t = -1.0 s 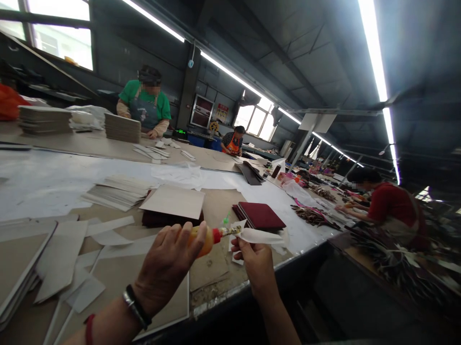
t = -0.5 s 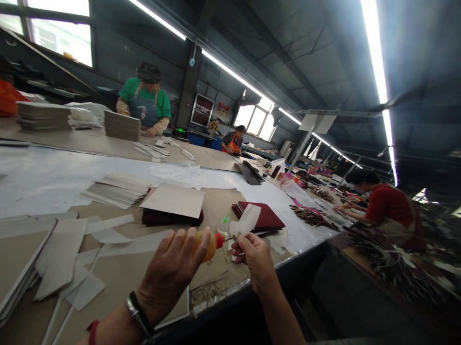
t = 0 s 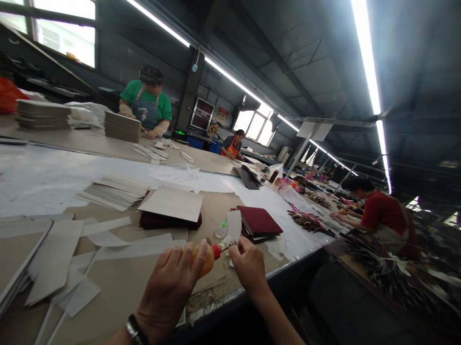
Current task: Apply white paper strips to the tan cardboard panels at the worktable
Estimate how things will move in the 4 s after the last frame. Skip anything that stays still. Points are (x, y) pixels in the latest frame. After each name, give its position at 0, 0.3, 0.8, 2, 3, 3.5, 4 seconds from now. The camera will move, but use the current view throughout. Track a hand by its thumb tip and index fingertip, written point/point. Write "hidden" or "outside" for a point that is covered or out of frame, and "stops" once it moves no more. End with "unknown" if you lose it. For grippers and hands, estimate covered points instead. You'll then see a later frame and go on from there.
yellow glue bottle with red cap: (202, 260) (198, 271) (188, 282) (194, 287) (188, 298) (190, 289) (186, 293)
white paper strip: (233, 227) (225, 232) (217, 238) (219, 238) (227, 237) (224, 239) (225, 246)
left hand: (190, 257)/(205, 242) (178, 276)/(198, 255) (166, 296)/(187, 264) (174, 299)/(192, 271) (176, 311)/(188, 277) (167, 299)/(189, 271) (164, 297)/(187, 271)
right hand: (235, 246)/(236, 254) (236, 251)/(234, 258) (230, 257)/(231, 264) (233, 254)/(232, 263) (235, 254)/(236, 270) (242, 251)/(235, 245) (240, 258)/(235, 256)

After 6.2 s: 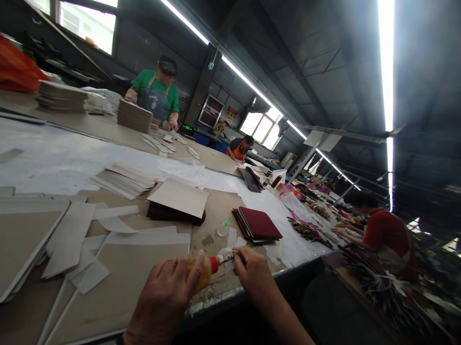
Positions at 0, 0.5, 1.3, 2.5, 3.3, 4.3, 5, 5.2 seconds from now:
yellow glue bottle with red cap: (200, 273) (201, 272) (199, 276) (194, 277) (192, 285) (182, 286) (169, 284) (163, 286)
white paper strip: (225, 253) (225, 251) (223, 251) (219, 258) (215, 262) (212, 265) (202, 265) (203, 261)
left hand: (181, 273)/(202, 254) (184, 275)/(203, 255) (180, 285)/(195, 259) (174, 280)/(195, 260) (173, 291)/(189, 269) (163, 290)/(180, 267) (156, 288)/(169, 264) (152, 292)/(163, 264)
right hand: (237, 254)/(229, 256) (237, 251)/(231, 251) (241, 247)/(232, 248) (232, 252)/(230, 254) (231, 260)/(232, 260) (220, 264)/(220, 261) (210, 264)/(212, 267) (217, 266)/(208, 266)

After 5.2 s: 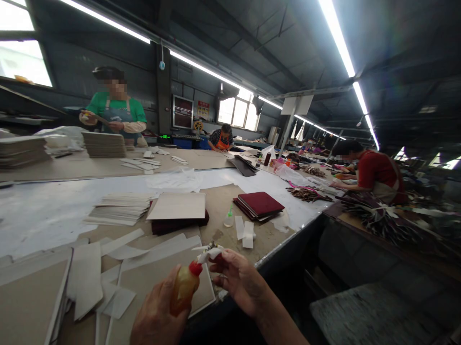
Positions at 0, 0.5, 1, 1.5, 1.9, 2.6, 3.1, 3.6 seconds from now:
yellow glue bottle with red cap: (185, 286) (188, 285) (199, 283) (206, 282) (208, 281) (198, 277) (194, 283) (195, 280)
white paper strip: (210, 253) (218, 257) (228, 263) (231, 269) (232, 267) (230, 261) (229, 272) (230, 275)
left hand: (178, 294)/(178, 269) (176, 290)/(183, 268) (183, 289)/(195, 265) (188, 289)/(204, 266) (190, 289)/(205, 266) (182, 287)/(195, 262) (176, 288)/(195, 265) (179, 287)/(197, 265)
right hand: (223, 252)/(217, 255) (228, 251)/(226, 251) (237, 252)/(235, 255) (244, 258)/(242, 258) (242, 256)/(243, 256) (240, 246)/(236, 247) (238, 256)/(232, 261) (239, 259)/(236, 258)

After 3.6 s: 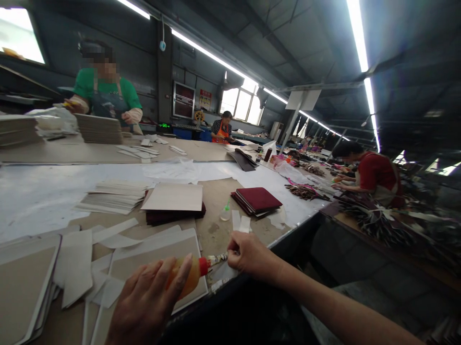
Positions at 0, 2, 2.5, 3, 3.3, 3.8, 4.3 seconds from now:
yellow glue bottle with red cap: (187, 276) hidden hidden (201, 287) (202, 294) (199, 300) (187, 299)
white paper strip: (223, 271) (228, 268) (226, 264) (227, 263) (230, 266) (227, 276) (224, 282)
right hand: (234, 256)/(231, 255) (230, 253)/(231, 257) (234, 248)/(228, 250) (236, 249)/(231, 248) (232, 251)/(231, 252) (231, 254)/(229, 263) (233, 266)/(233, 269)

